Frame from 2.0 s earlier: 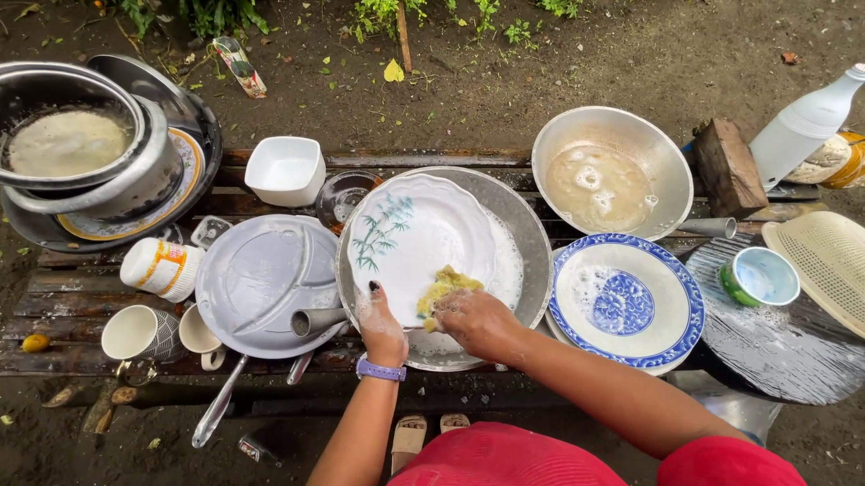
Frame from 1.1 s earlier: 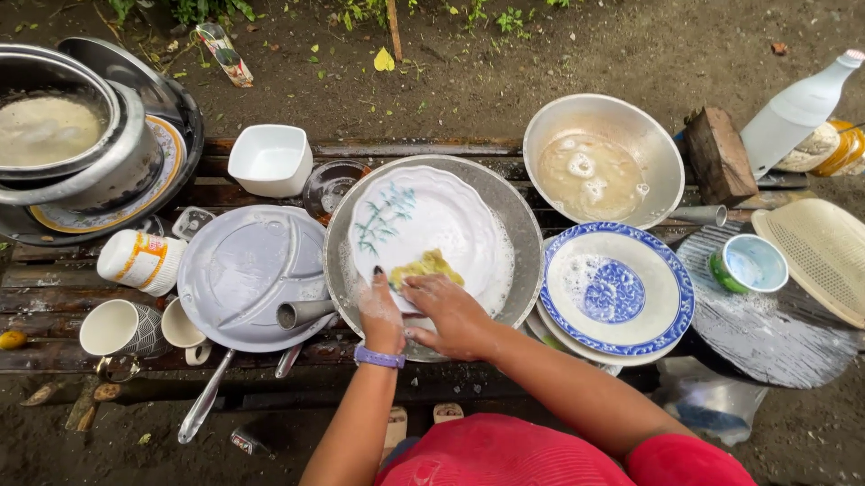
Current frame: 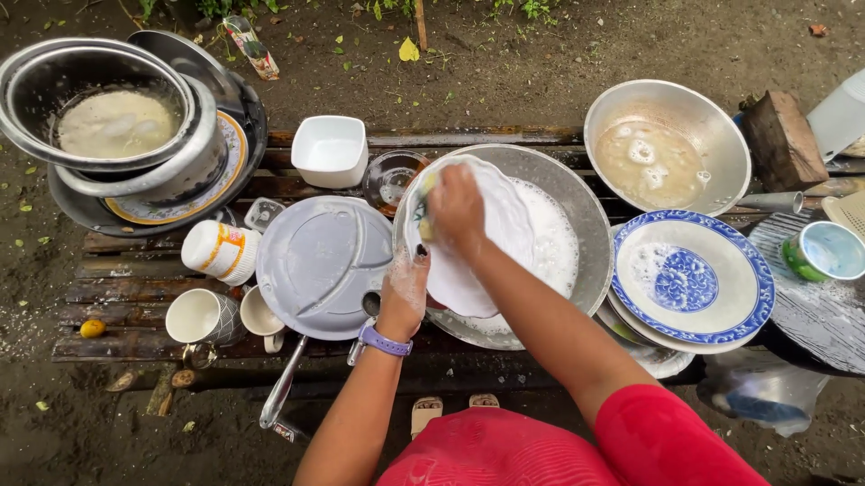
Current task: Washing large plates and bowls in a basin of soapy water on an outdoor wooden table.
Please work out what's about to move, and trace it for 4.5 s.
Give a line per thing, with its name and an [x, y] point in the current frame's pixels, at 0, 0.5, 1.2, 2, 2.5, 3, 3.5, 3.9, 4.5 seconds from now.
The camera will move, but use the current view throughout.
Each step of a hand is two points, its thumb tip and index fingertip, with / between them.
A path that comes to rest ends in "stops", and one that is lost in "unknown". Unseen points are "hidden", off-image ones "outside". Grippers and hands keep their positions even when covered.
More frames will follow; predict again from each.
white scalloped plate with bamboo print: [469, 236] [499, 246] [471, 236] [495, 237] [503, 230] [497, 216] [507, 231] [492, 241] [500, 280]
yellow and green sponge: [430, 200] [509, 187] [464, 257] [491, 272] [462, 247] [489, 208] [476, 235] [520, 284] [457, 257]
left hand: [423, 244]/[419, 234] [454, 240]/[442, 230] [441, 250]/[429, 235] [450, 265]/[438, 236] [465, 287]/[459, 225] [467, 281]/[462, 221] [470, 293]/[468, 230] [459, 299]/[445, 244] [459, 329]/[465, 283]
right hand: [436, 194]/[441, 193] [487, 201]/[494, 194] [465, 282]/[467, 269] [491, 282]/[503, 281] [475, 263]/[477, 252] [490, 240]/[490, 208] [479, 280]/[473, 253] [529, 296]/[532, 299] [454, 275]/[463, 264]

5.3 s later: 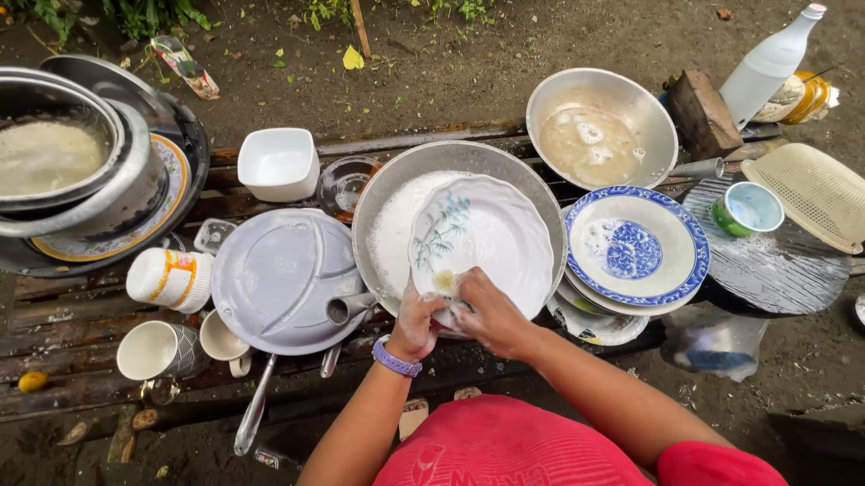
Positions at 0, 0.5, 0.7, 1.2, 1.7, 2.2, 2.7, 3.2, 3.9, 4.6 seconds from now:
white scalloped plate with bamboo print: [481, 252] [473, 248] [440, 239] [429, 256] [473, 240] [451, 236] [444, 257] [416, 214] [467, 225] [474, 165]
yellow and green sponge: [447, 283] [477, 203] [454, 239] [471, 285] [545, 175] [440, 236] [434, 214] [428, 231] [462, 177] [487, 252]
left hand: [455, 306]/[451, 276] [466, 309]/[437, 243] [455, 305]/[418, 251] [437, 326]/[415, 267] [422, 269]/[417, 265] [424, 257]/[426, 245] [439, 267]/[431, 259] [395, 223]/[390, 211] [451, 245]/[444, 236] [477, 246]/[471, 250]
right hand: [455, 313]/[460, 305] [477, 226]/[488, 216] [460, 252]/[470, 244] [476, 296]/[491, 283] [549, 173]/[540, 173] [446, 251]/[443, 228] [439, 227]/[438, 206] [431, 252]/[445, 224] [452, 209]/[466, 173] [460, 216]/[455, 210]

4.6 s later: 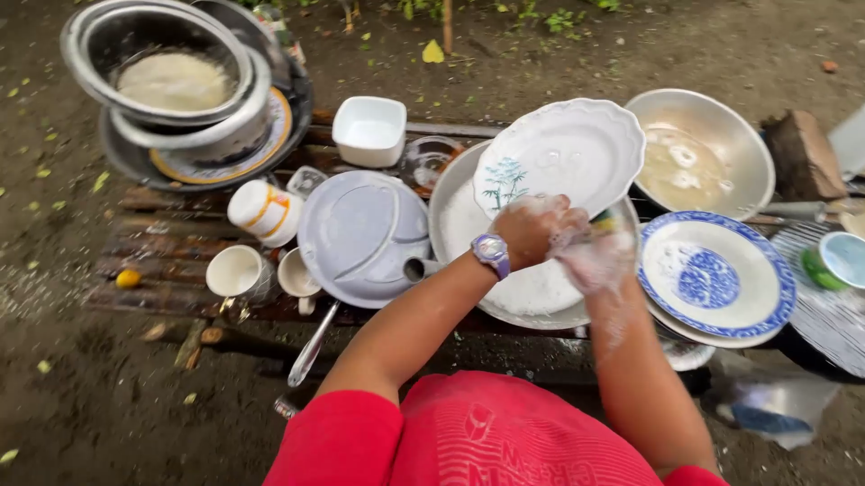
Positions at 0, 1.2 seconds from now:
white scalloped plate with bamboo print: [560, 162] [726, 276]
yellow and green sponge: [600, 223] [824, 318]
right hand: [586, 181]/[573, 179] [785, 323]/[843, 330]

